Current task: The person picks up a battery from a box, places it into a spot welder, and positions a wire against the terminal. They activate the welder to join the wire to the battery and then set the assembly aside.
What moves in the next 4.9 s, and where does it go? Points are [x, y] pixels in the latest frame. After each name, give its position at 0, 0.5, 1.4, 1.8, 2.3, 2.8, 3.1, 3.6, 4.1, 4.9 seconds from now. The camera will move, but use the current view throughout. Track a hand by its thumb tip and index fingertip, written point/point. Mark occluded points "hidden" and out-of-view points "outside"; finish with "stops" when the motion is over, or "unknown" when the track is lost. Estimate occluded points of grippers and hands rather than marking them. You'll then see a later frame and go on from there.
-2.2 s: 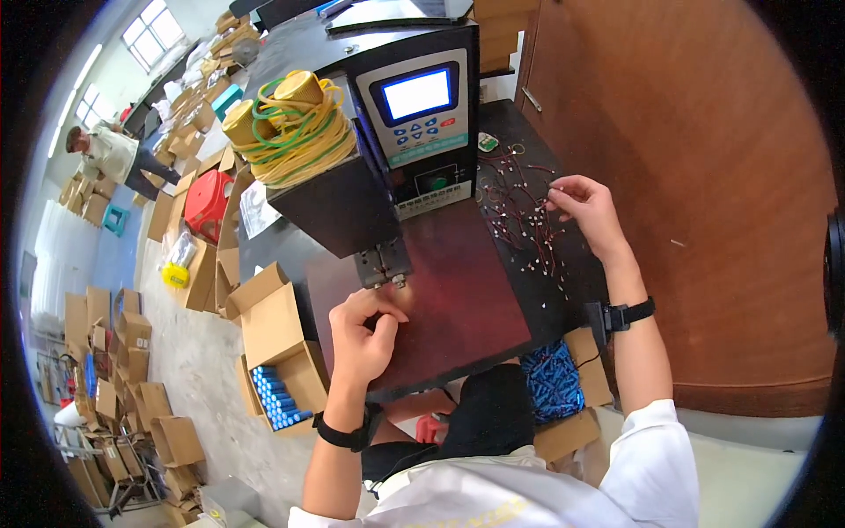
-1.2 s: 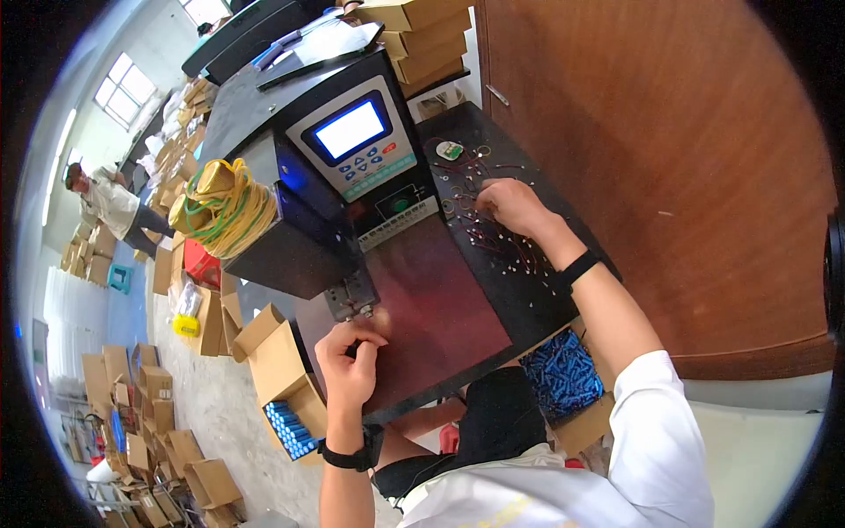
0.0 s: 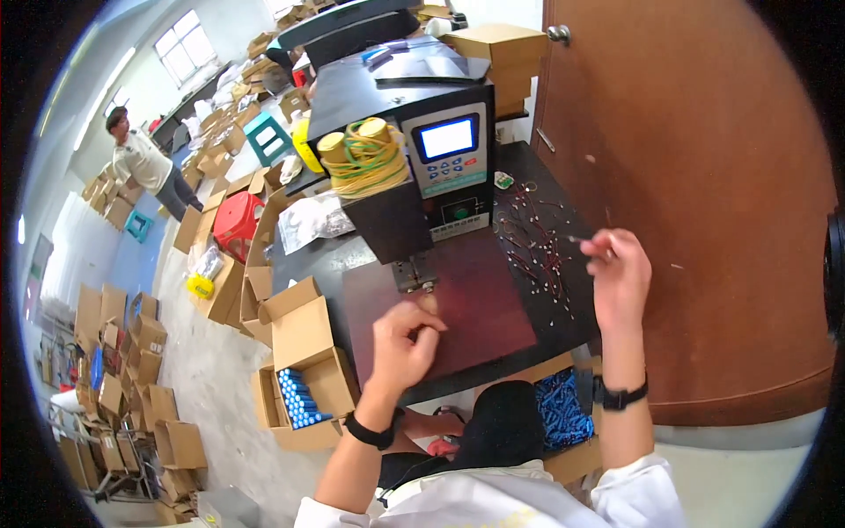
blue cylindrical battery: hidden hidden hidden [331, 386] [391, 330] [429, 290] stops
red and black wire lead: [581, 240] [499, 343] [500, 297] [498, 298] [503, 318] [502, 301] [498, 302] [495, 298] [459, 292] [455, 295]
left hand: [425, 333]/[437, 329] [480, 360]/[490, 355] [333, 422]/[325, 420] [330, 401]/[326, 391] [393, 342]/[389, 325] [433, 301]/[421, 296] [434, 300]/[421, 292] [435, 299]/[412, 297] [435, 300]/[423, 299] [435, 304]/[426, 296]
right hand: [610, 239]/[601, 237] [507, 360]/[503, 356] [508, 300]/[508, 304] [506, 301]/[507, 308] [511, 319]/[515, 323] [508, 309]/[513, 311] [504, 308]/[509, 311] [503, 303]/[505, 308] [467, 295]/[468, 299] [466, 297]/[469, 301]

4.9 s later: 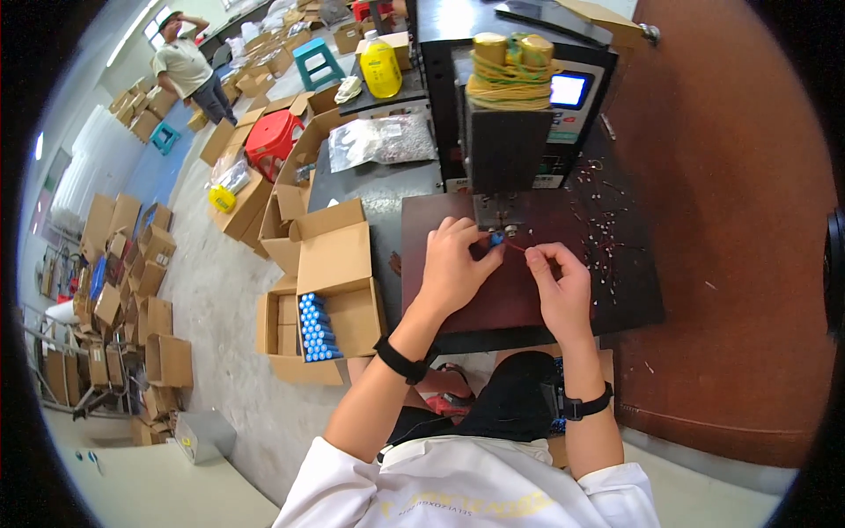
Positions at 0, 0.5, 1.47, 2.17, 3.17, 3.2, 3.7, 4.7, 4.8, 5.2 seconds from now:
blue cylindrical battery: [495, 239] [615, 376] hidden hidden hidden hidden hidden hidden hidden hidden
blue cylindrical battery: hidden hidden hidden hidden [417, 291] [422, 288] [491, 238] [485, 246] [483, 247] [490, 239]
red and black wire lead: [522, 248] [649, 357] hidden hidden hidden hidden hidden hidden hidden hidden
red and black wire lead: hidden hidden [614, 248] hidden [584, 281] [583, 279] [566, 265] [564, 259] [551, 259] [528, 247]
left hand: [496, 253]/[487, 243] [480, 260]/[492, 248] [403, 271]/[413, 260] [334, 341]/[328, 329] [407, 305]/[414, 283] [411, 300]/[418, 276] [494, 250]/[481, 244] stops
right hand: [534, 252]/[533, 257] [655, 353]/[656, 351] [619, 248]/[621, 247] [632, 247]/[637, 252] [593, 292]/[593, 296] [590, 291]/[590, 295] [572, 277]/[574, 281] [569, 270]/[568, 275] [560, 269]/[560, 274] [535, 256]/[532, 262]

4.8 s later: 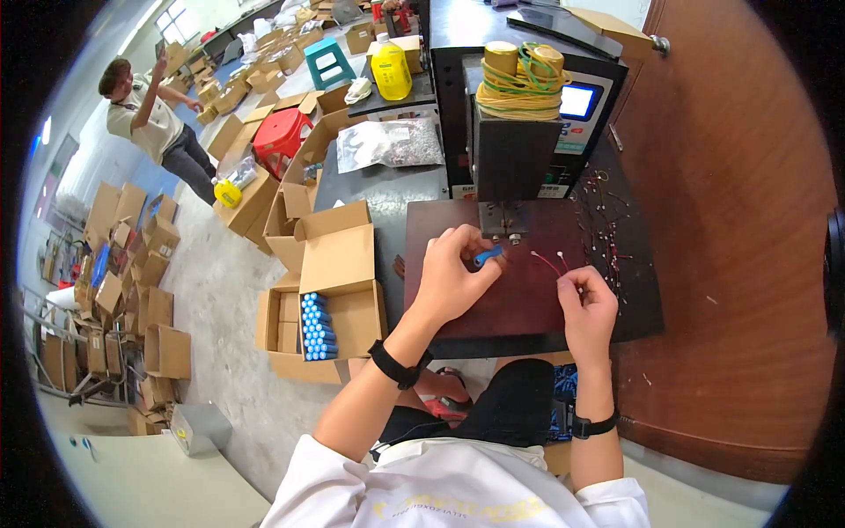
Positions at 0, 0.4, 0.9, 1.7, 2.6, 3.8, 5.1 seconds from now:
blue cylindrical battery: [487, 255] [495, 247] [499, 245] [546, 275] hidden hidden hidden
blue cylindrical battery: hidden hidden hidden hidden hidden [458, 273] [506, 248]
red and black wire lead: [554, 269] [532, 256] [527, 255] [575, 281] hidden hidden hidden
red and black wire lead: hidden hidden hidden hidden [606, 316] [565, 276] [565, 274]
left hand: [498, 261]/[477, 252] [501, 258]/[482, 254] [501, 257]/[485, 256] [484, 287]/[481, 268] [322, 331]/[320, 329] [462, 279]/[458, 265] [505, 256]/[494, 248]
right hand: [563, 279]/[563, 285] [539, 266]/[535, 272] [536, 264]/[532, 271] [589, 292]/[584, 295] [613, 328]/[611, 318] [566, 283]/[565, 287] [566, 282]/[568, 278]

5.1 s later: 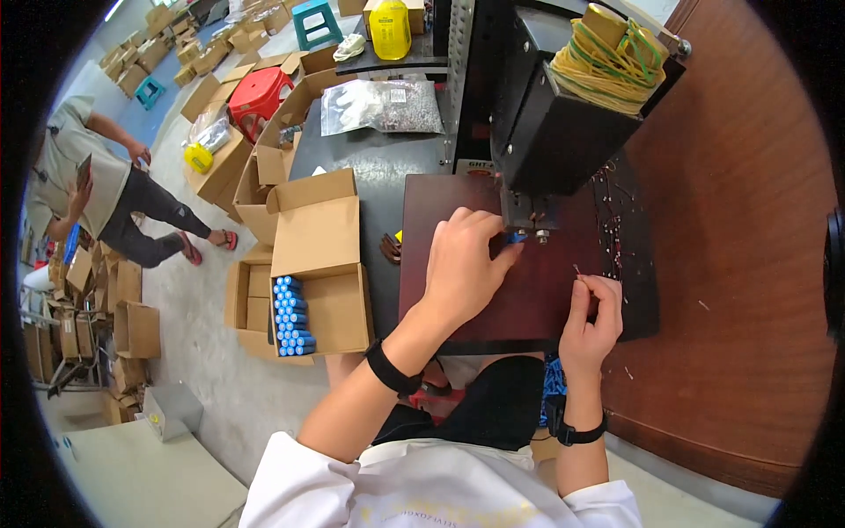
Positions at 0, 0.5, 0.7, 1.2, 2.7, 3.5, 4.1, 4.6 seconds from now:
red and black wire lead: [580, 275] [545, 253] [533, 249] [529, 242] hidden hidden hidden hidden
red and black wire lead: hidden hidden hidden hidden hidden hidden [653, 208] [652, 234]
left hand: [513, 247]/[501, 236] [512, 251]/[502, 237] [513, 250]/[506, 237] [510, 250]/[502, 241] [497, 268]/[499, 261] [498, 268]/[498, 261] [505, 267]/[502, 262] [507, 267]/[503, 258]
right hand: [580, 283]/[583, 279] [552, 266]/[552, 266] [537, 257]/[537, 260] [532, 249]/[532, 253] [583, 244]/[590, 241] [569, 223]/[572, 218] [665, 195]/[663, 184] [668, 229]/[666, 225]

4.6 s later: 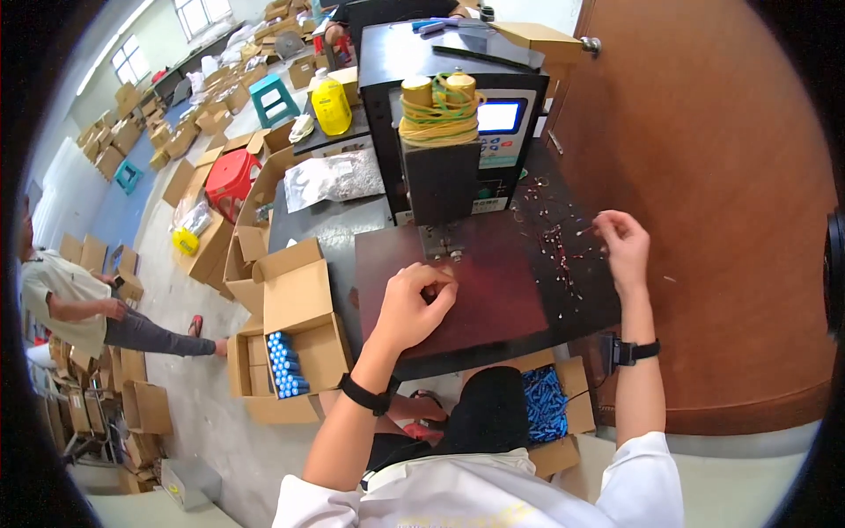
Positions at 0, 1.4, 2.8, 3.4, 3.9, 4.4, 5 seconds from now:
blue cylindrical battery: hidden [376, 326] [451, 261] stops
red and black wire lead: [589, 228] [521, 270] [524, 263] [521, 265] [515, 268] [486, 256] [482, 255]
left hand: [452, 288]/[448, 282] [373, 335]/[370, 315] [453, 271]/[441, 266] [453, 271]/[441, 267] [455, 269]/[436, 266] [453, 277]/[444, 268] [457, 273]/[447, 266]
right hand: [602, 219]/[601, 216] [540, 277]/[536, 268] [537, 266]/[539, 258] [535, 263]/[538, 257] [534, 265]/[537, 258] [499, 254]/[501, 248] [493, 249]/[494, 243]

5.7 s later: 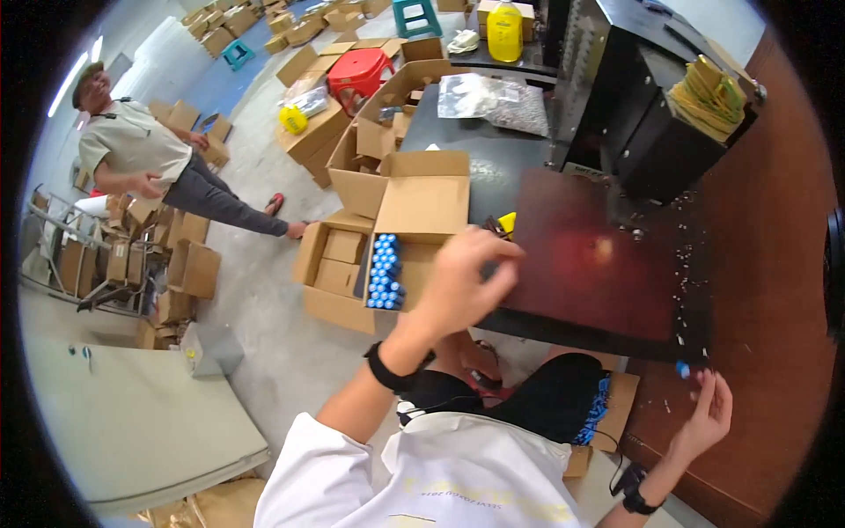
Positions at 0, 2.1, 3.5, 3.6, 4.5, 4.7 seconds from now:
blue cylindrical battery: hidden [603, 235] [603, 235] [603, 235] [647, 335] [655, 407]
red and black wire lead: hidden [657, 261] [632, 246] [632, 246] [665, 340] [667, 401]
left hand: [508, 267]/[512, 255] [598, 246]/[589, 234] [603, 250]/[594, 241] [603, 249]/[593, 241] [597, 317]/[607, 299] [500, 283]/[502, 269]
right hand: [709, 378]/[711, 370] [669, 277]/[666, 270] [643, 255]/[643, 249] [643, 255]/[643, 250] [677, 345]/[678, 339] [674, 402]/[675, 400]

